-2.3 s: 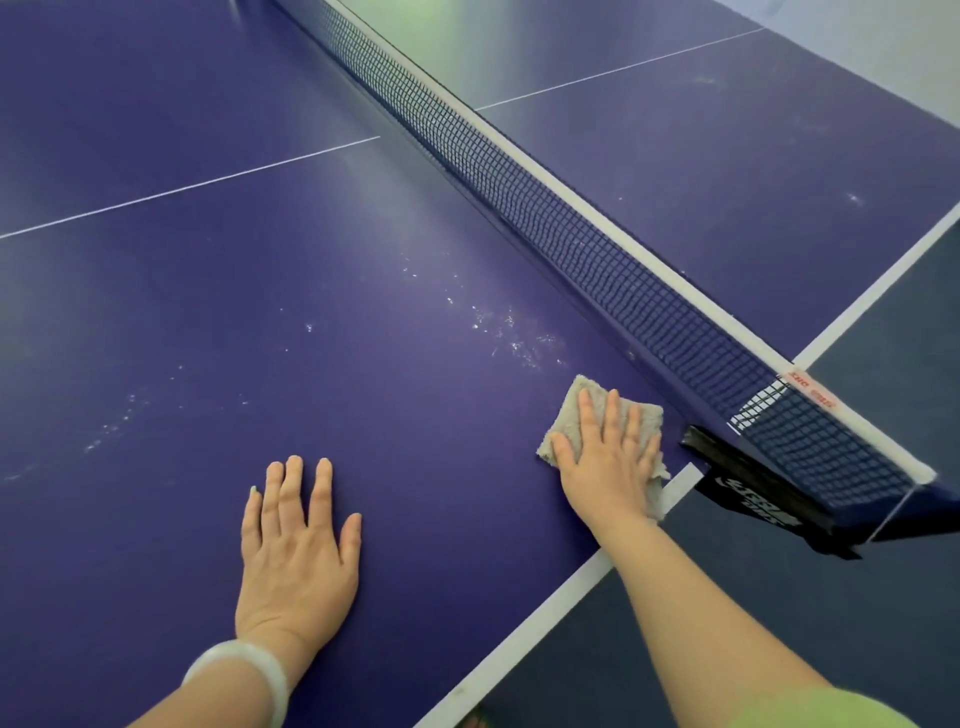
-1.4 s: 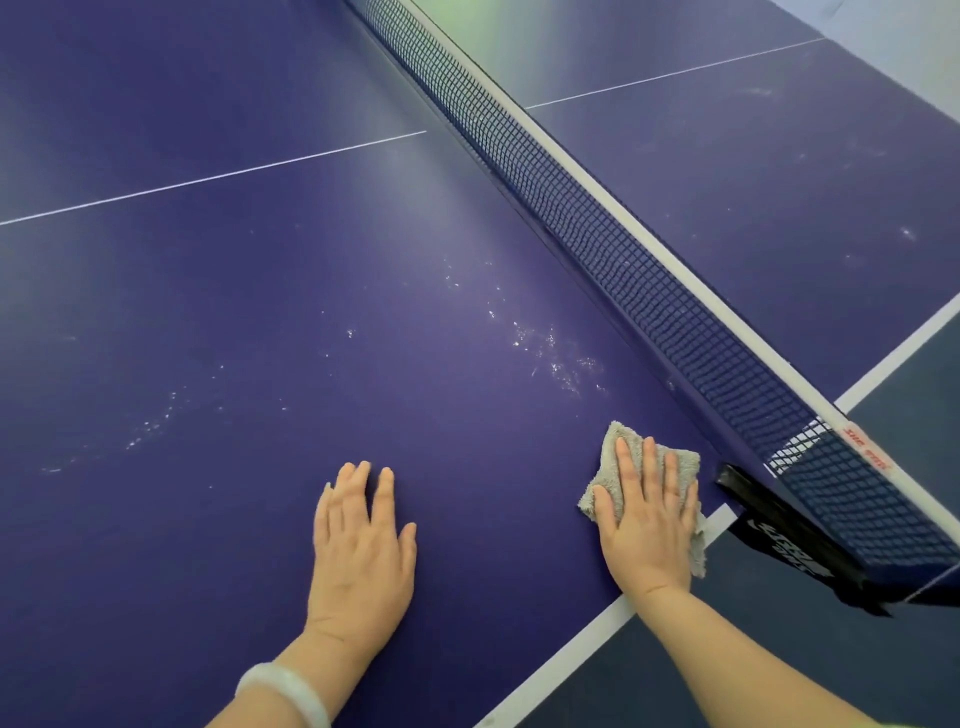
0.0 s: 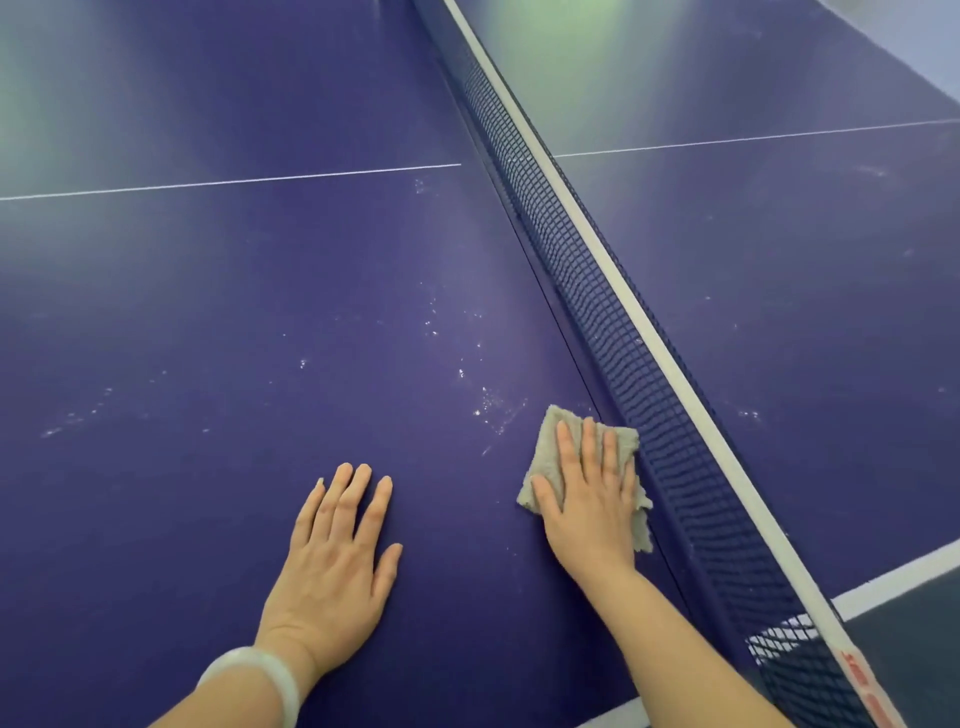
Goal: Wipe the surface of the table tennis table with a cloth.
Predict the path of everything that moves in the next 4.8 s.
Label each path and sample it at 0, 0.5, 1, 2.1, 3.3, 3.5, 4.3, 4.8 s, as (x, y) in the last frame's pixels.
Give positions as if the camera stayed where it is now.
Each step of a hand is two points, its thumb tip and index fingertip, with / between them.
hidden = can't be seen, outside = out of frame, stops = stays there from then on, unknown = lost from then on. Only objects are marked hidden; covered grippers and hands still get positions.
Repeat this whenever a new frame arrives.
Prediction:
grey cloth: (585, 471) (549, 471) (525, 438) (508, 450) (501, 339) (450, 373) (508, 327) (488, 348)
left hand: (394, 535)/(376, 488) (393, 541)/(376, 488) (391, 544)/(378, 486) (391, 541)/(377, 478) (356, 426)/(326, 381) (357, 428)/(328, 385) (359, 428)/(330, 391) (371, 405)/(347, 380)
right hand: (545, 473)/(575, 422) (515, 488)/(515, 432) (491, 446)/(492, 396) (470, 459)/(484, 406) (463, 338)/(487, 298) (420, 395)/(415, 345) (470, 328)/(491, 289) (455, 353)/(475, 309)

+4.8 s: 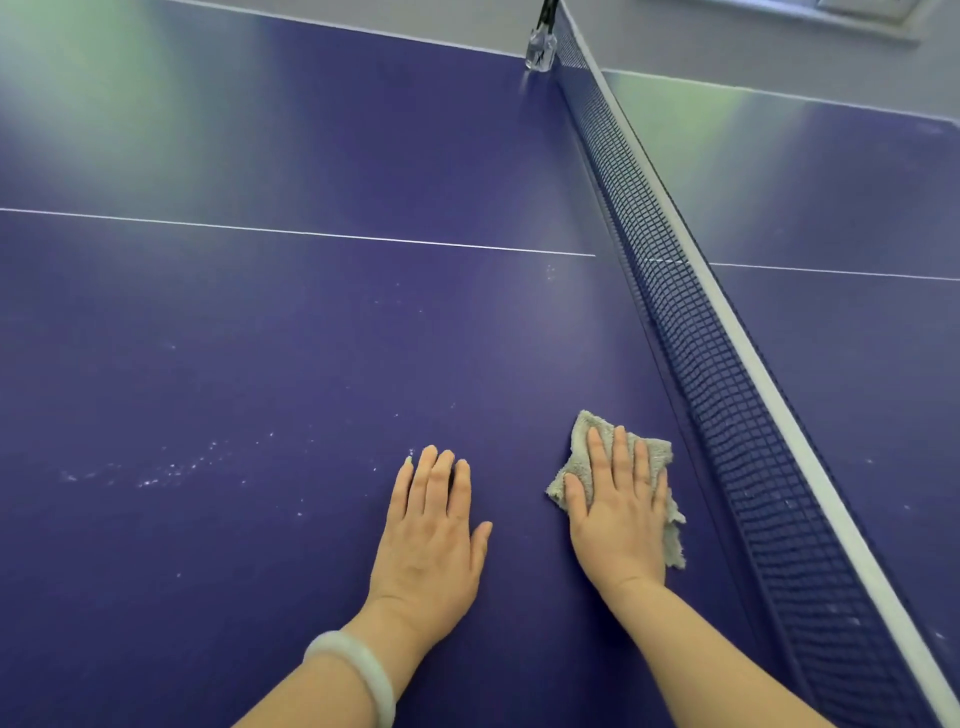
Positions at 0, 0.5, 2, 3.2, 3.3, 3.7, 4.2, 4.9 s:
grey cloth: (618, 479) (627, 371) (615, 437) (618, 669) outside outside (488, 605) (407, 541)
left hand: (481, 523)/(453, 480) (520, 451)/(491, 403) (521, 450)/(490, 403) (347, 641)/(337, 559) (348, 643)/(340, 558) (348, 638)/(339, 553) (345, 640)/(338, 553) (155, 558)/(92, 524)
right hand: (578, 476)/(608, 428) (594, 364)/(612, 330) (577, 436)/(593, 393) (570, 655)/(605, 592) outside/(519, 650) (546, 727)/(590, 659) (431, 595)/(481, 530) (349, 560)/(393, 481)

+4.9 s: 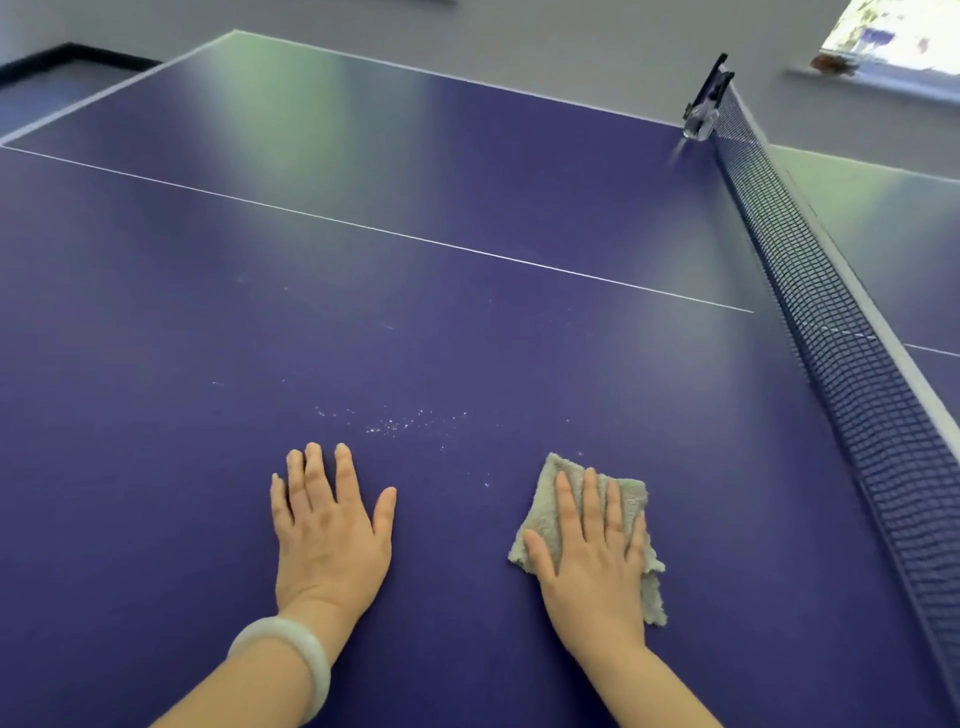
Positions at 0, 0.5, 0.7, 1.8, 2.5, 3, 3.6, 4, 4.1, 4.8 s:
grey cloth: (588, 528) (554, 441) (607, 438) (430, 318) (407, 400) (515, 464) (508, 609) (490, 582) (486, 584) (368, 490)
left hand: (385, 489)/(334, 452) (378, 493)/(333, 466) (377, 489)/(331, 466) (376, 488)/(334, 468) (375, 490)/(335, 465) (380, 491)/(335, 449) (375, 489)/(333, 447) (237, 508)/(227, 452) (204, 495)/(187, 447) (187, 503)/(187, 464)
right hand: (537, 531)/(574, 474) (517, 443)/(533, 393) (573, 443)/(585, 395) (394, 328)/(400, 294) (364, 412)/(374, 365) (474, 456)/(505, 412) (454, 593)/(503, 546) (434, 580)/(481, 527) (430, 577)/(480, 525) (324, 478)/(376, 432)

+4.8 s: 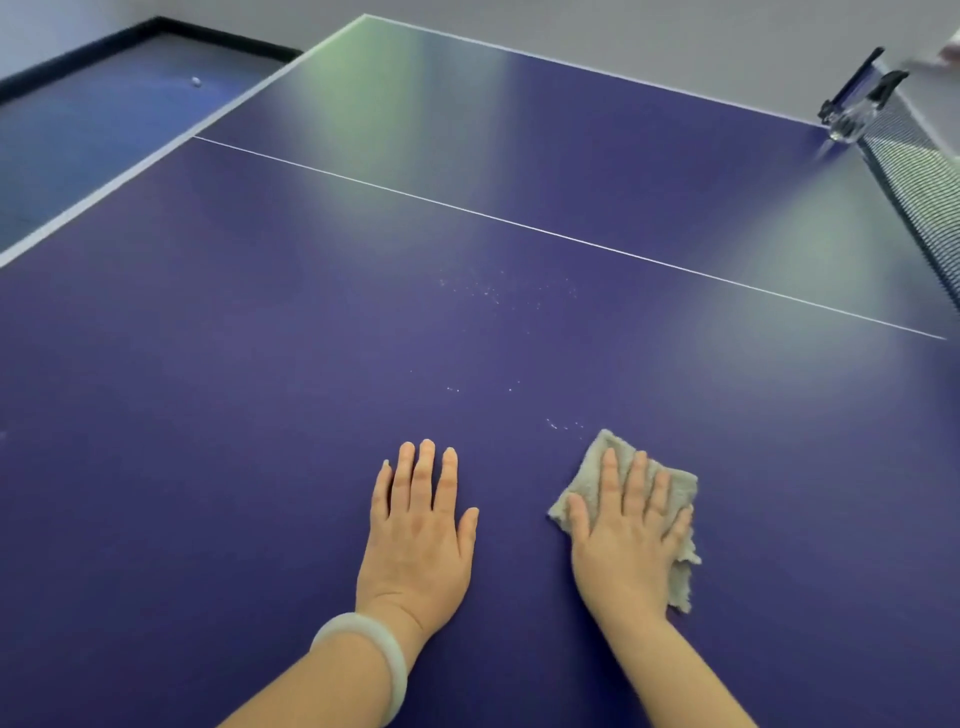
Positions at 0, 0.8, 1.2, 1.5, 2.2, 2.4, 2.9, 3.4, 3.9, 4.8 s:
grey cloth: (630, 509) (600, 421) (557, 535) (663, 563) (559, 553) (563, 481) (615, 383) (616, 309) (572, 276) (563, 308)
left hand: (466, 509)/(439, 467) (464, 505)/(440, 454) (464, 506)/(441, 449) (464, 504)/(441, 449) (461, 508)/(447, 451) (423, 471)/(407, 424) (377, 381)/(342, 345) (373, 382)/(342, 361) stops
right hand: (586, 493)/(625, 451) (555, 414)/(582, 378) (505, 533)/(541, 476) (611, 550)/(650, 502) (507, 549)/(541, 495) (512, 484)/(546, 427) (572, 370)/(608, 341) (580, 304)/(606, 283) (542, 273)/(560, 253) (524, 291)/(559, 277)

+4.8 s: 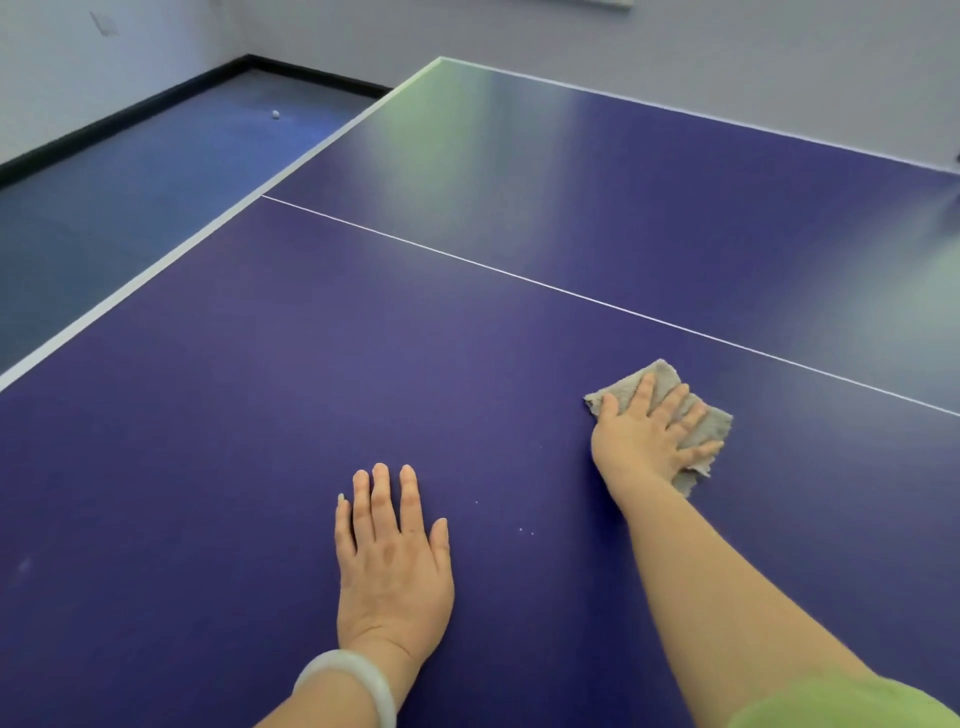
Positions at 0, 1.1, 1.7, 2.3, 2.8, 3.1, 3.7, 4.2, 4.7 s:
grey cloth: (660, 420) (647, 576) (404, 514) (422, 573) (387, 570) outside outside (426, 650) (402, 470)
left hand: (435, 524)/(397, 485) (313, 617)/(313, 546) (286, 651)/(284, 571) (285, 651)/(284, 570) (280, 647)/(284, 563) (284, 648)/(281, 556) outside/(17, 653) outside outside
right hand: (612, 396)/(654, 378) (602, 538)/(656, 513) (351, 520)/(381, 462) (372, 576)/(405, 509) (331, 572)/(369, 503) (511, 718)/(577, 663) outside (370, 626)/(429, 565) (341, 468)/(390, 424)

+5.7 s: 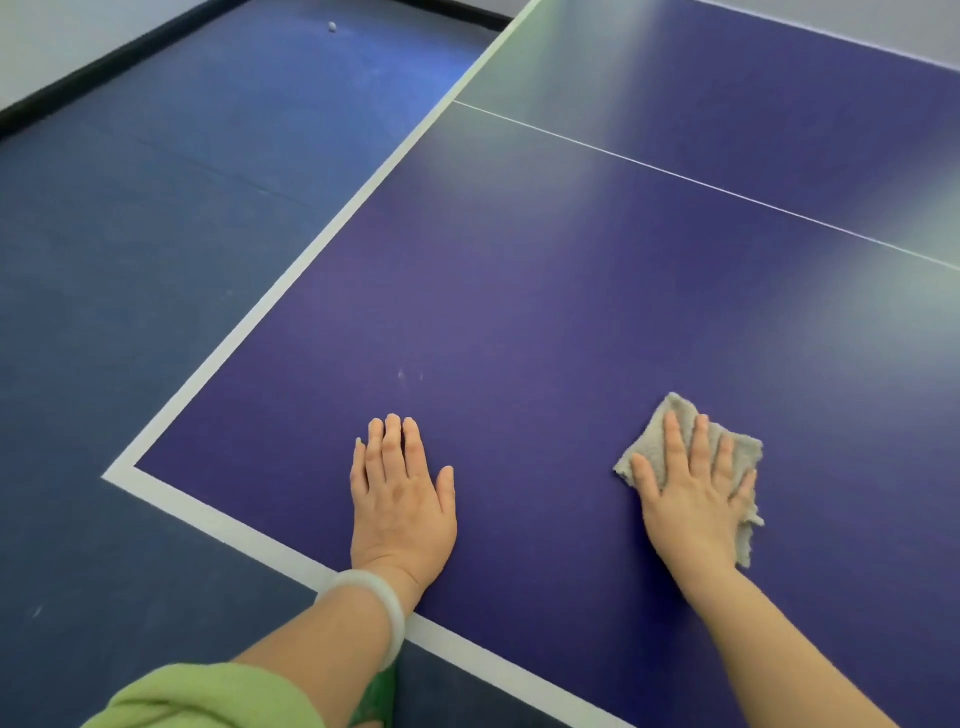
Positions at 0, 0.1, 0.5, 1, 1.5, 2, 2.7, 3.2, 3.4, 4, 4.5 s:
grey cloth: (693, 467) (657, 500) (573, 524) (461, 531) (497, 355) (533, 469) (565, 607) (678, 698) (626, 667) outside outside
left hand: (439, 467)/(400, 430) (441, 469)/(400, 430) (438, 470)/(410, 418) (282, 433)/(257, 391) (276, 432)/(260, 404) (277, 432)/(262, 399) (285, 436)/(259, 393) (386, 485)/(382, 427) (555, 576)/(558, 497) (639, 662)/(605, 525) outside/(879, 628)
right hand: (646, 459)/(680, 417) (608, 484)/(650, 447) (518, 521)/(562, 472) (404, 521)/(456, 482) (465, 340)/(490, 314) (497, 459)/(538, 418) (525, 564)/(590, 549) (624, 669)/(674, 639) (577, 656)/(629, 615) outside/(804, 698) outside

